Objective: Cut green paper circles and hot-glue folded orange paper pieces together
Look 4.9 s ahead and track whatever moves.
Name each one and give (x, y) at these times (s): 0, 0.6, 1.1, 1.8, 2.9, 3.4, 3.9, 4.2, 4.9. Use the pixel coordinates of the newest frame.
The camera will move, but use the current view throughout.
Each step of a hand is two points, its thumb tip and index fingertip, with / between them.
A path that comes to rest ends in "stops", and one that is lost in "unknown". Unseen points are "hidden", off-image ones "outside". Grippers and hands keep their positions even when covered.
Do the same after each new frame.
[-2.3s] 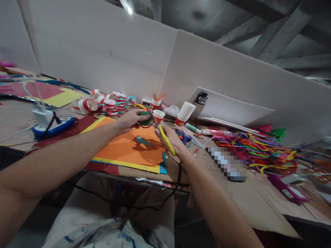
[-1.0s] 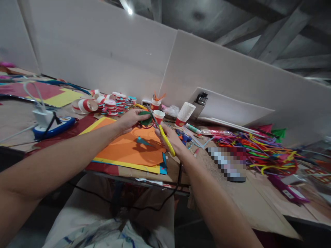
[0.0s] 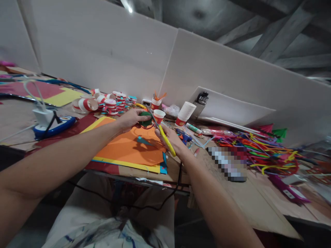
scissors with yellow and red handles: (160, 127) (160, 128) (158, 131) (140, 149) (154, 139) (167, 132) (179, 126) stops
green paper circle: (146, 118) (145, 119) (126, 102) (125, 119) (117, 111) stops
left hand: (153, 118)/(150, 119) (151, 118)/(150, 119) (132, 100)/(131, 103) (129, 120)/(128, 119) (132, 111)/(133, 115) (142, 131)/(143, 130) (149, 129)/(147, 130) (140, 167)/(157, 175) (147, 134)/(148, 127)
right hand: (155, 132)/(156, 134) (154, 131)/(156, 134) (152, 135)/(154, 134) (141, 156)/(142, 146) (158, 144)/(155, 134) (166, 136)/(169, 126) (174, 130)/(177, 123) (177, 129)/(179, 124) (177, 129)/(180, 124)

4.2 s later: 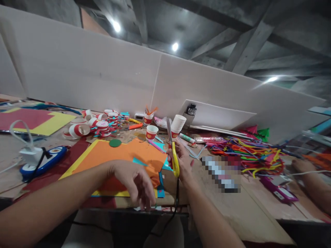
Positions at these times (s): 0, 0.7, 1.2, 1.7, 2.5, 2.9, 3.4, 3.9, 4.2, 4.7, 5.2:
scissors with yellow and red handles: (173, 145) (172, 145) (160, 164) (140, 152) (92, 159) stops
pink pen: (156, 146) (156, 146) (156, 146) (156, 146) (156, 146) (156, 146) (156, 146) (152, 143) (157, 122) (158, 107) (154, 110)
small orange paper piece: (152, 156) (152, 156) (152, 156) (150, 154) (145, 152) stops
large orange paper sheet: (111, 158) (111, 158) (111, 158) (111, 158) (100, 169) (102, 167) stops
left hand: (135, 205)/(153, 205) (141, 152)/(142, 144) (135, 135)/(134, 136) (119, 121)/(119, 124) (121, 119)/(123, 120) (134, 146)/(134, 140) (134, 147)/(132, 142) (134, 149)/(132, 144) stops
right hand: (169, 150)/(171, 143) (169, 151)/(171, 143) (158, 172)/(154, 160) (141, 160)/(141, 153) (113, 153)/(110, 150) (142, 147)/(140, 148) (135, 156)/(133, 156) (158, 149)/(156, 149) (157, 125)/(157, 125) (157, 108)/(157, 108) (153, 112)/(153, 113)

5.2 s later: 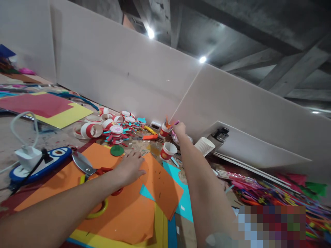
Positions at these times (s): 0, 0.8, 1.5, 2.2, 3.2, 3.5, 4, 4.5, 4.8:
left hand: (145, 171)/(144, 164) (143, 168)/(142, 161) (144, 151)/(144, 148) (136, 133)/(135, 132) (145, 143)/(144, 143) (145, 143)/(145, 144) (145, 146)/(145, 145) (141, 168)/(140, 157) (140, 168)/(140, 157)
right hand: (173, 126)/(173, 127) (184, 131)/(184, 129) (187, 118)/(185, 119) (180, 122)/(176, 121) (186, 120)/(184, 117) (187, 120)/(184, 118) (176, 126)/(177, 121) (163, 167)/(164, 160) (159, 185)/(167, 170)

